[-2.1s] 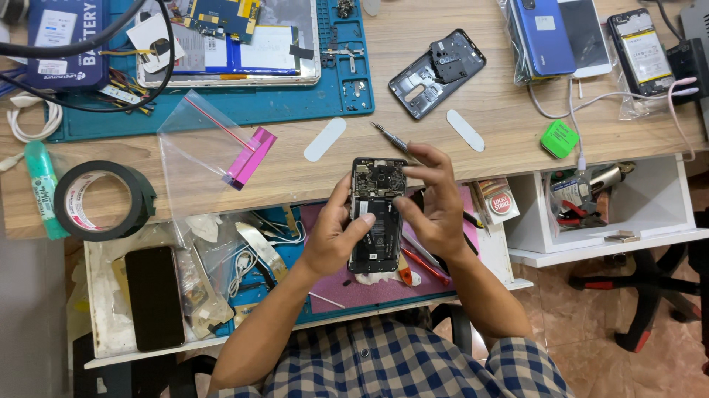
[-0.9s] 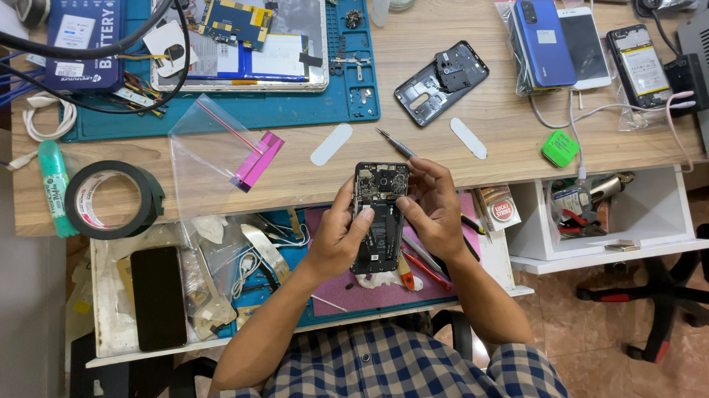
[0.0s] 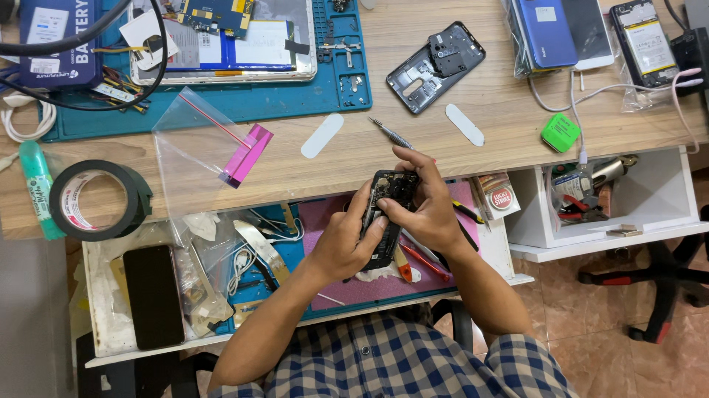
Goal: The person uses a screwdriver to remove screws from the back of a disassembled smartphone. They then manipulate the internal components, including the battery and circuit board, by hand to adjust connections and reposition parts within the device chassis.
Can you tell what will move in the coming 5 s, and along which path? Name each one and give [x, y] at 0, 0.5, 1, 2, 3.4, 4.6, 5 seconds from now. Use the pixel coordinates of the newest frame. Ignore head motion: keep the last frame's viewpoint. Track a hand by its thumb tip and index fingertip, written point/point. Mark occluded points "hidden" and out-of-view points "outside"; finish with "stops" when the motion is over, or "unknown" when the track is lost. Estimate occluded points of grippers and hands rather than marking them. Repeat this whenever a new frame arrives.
opened black smartphone: [385, 218] [385, 219] [373, 212] stops
left hand: [385, 227]/[384, 181] [380, 229]/[380, 180] [369, 214]/[365, 168] [373, 223]/[366, 178] [371, 218]/[359, 175] [377, 222]/[368, 178] [381, 218]/[367, 176]
right hand: [382, 207]/[399, 153] [405, 190]/[409, 143] [391, 201]/[393, 150] [395, 200]/[393, 159] [390, 198]/[392, 192] [392, 203]/[402, 149] [389, 201]/[393, 154]

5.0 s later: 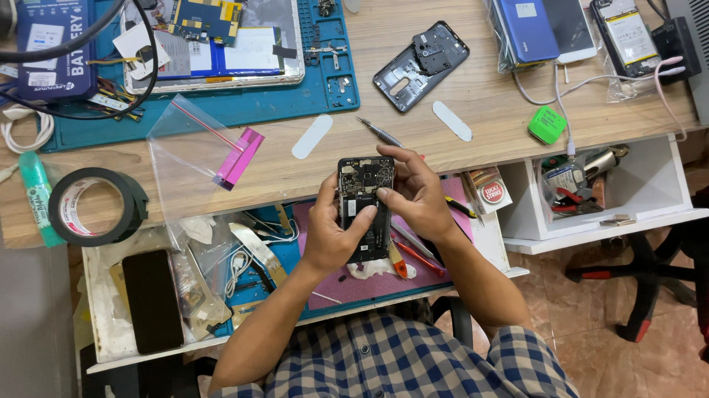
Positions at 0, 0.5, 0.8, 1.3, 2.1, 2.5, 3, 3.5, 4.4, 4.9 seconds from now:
opened black smartphone: [366, 208] [361, 210] [362, 211] [364, 211] [360, 214] [368, 214] [370, 215] [375, 213] [346, 199] [346, 198]
left hand: [372, 214]/[357, 174] [374, 213]/[354, 181] [375, 215]/[357, 183] [375, 216]/[357, 183] [355, 203]/[359, 184] [359, 210]/[362, 188] [363, 214]/[364, 184] [367, 217]/[367, 185] [342, 193]/[343, 179] [342, 190]/[344, 179]
right hand: [379, 199]/[382, 152] [378, 199]/[379, 158] [378, 199]/[380, 160] [380, 197]/[381, 163] [375, 199]/[375, 158] [373, 203]/[380, 160] [373, 201]/[381, 160] [375, 205]/[386, 152] [361, 215]/[352, 181] [364, 214]/[353, 181]

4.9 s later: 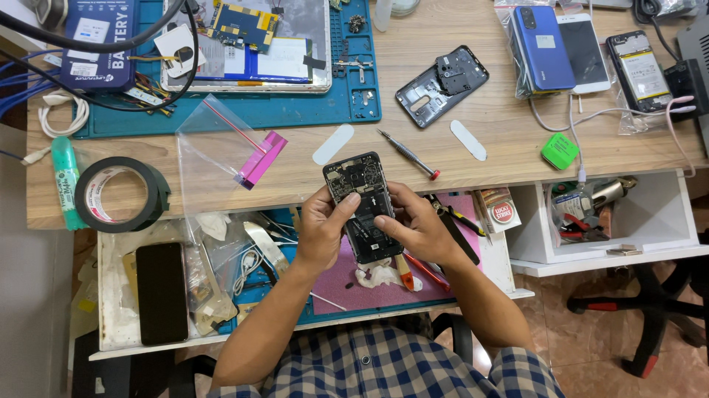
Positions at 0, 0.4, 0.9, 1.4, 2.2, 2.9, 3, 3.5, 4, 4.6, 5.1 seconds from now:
opened black smartphone: [363, 207] [368, 207] [358, 190] [355, 200] [310, 224] [322, 237] [318, 245] [340, 233] [348, 223] [352, 221] [355, 224]
silver precision screwdriver with red cap: [408, 154] [408, 154] [408, 154] [408, 154] [408, 154] [408, 162] [408, 164] [429, 161] [438, 194] [419, 210] [420, 212]
left hand: [361, 199]/[363, 188] [349, 204]/[361, 185] [329, 198]/[348, 180] [333, 195]/[327, 162] [285, 200]/[342, 162] [297, 209]/[322, 186] [293, 219]/[318, 193] [331, 221]/[329, 182] [341, 204]/[337, 190] [346, 203]/[340, 189] [351, 207]/[344, 191]
right hand: [379, 224]/[371, 190] [381, 218]/[377, 176] [382, 221]/[384, 169] [379, 258]/[368, 189] [393, 188]/[407, 163] [411, 175]/[414, 169] [411, 177]/[414, 170] [435, 175]/[440, 151] [431, 208]/[427, 190] [400, 225]/[400, 214] [393, 222]/[400, 213]

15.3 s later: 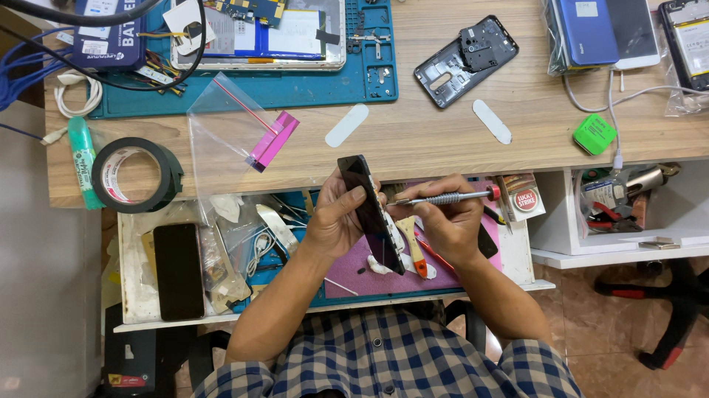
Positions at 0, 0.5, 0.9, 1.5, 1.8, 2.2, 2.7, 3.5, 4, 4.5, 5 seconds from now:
opened black smartphone: [371, 214] [364, 207] [361, 203] [350, 189] [350, 186] [346, 178] [353, 171] [332, 172] [344, 180] [365, 192] [365, 192]
silver precision screwdriver with red cap: [445, 199] [460, 158] [422, 120] [405, 99] stops
left hand: [367, 197]/[362, 179] [357, 189]/[351, 173] [351, 187]/[347, 170] [336, 172]/[331, 163] [329, 172]/[327, 166] [279, 172]/[318, 151] [265, 170]/[306, 140] [302, 166]/[347, 141] [310, 166]/[375, 153] [349, 181]/[395, 178] [339, 180]/[396, 176]
right hand: [419, 210]/[427, 200] [430, 175]/[441, 165] [412, 138]/[427, 114] [387, 220]/[375, 197] [364, 234]/[359, 197] [370, 217]/[364, 195] [382, 201]/[372, 189] [335, 245]/[341, 191] [372, 212]/[364, 197] [385, 198]/[373, 191] [382, 200]/[373, 187]

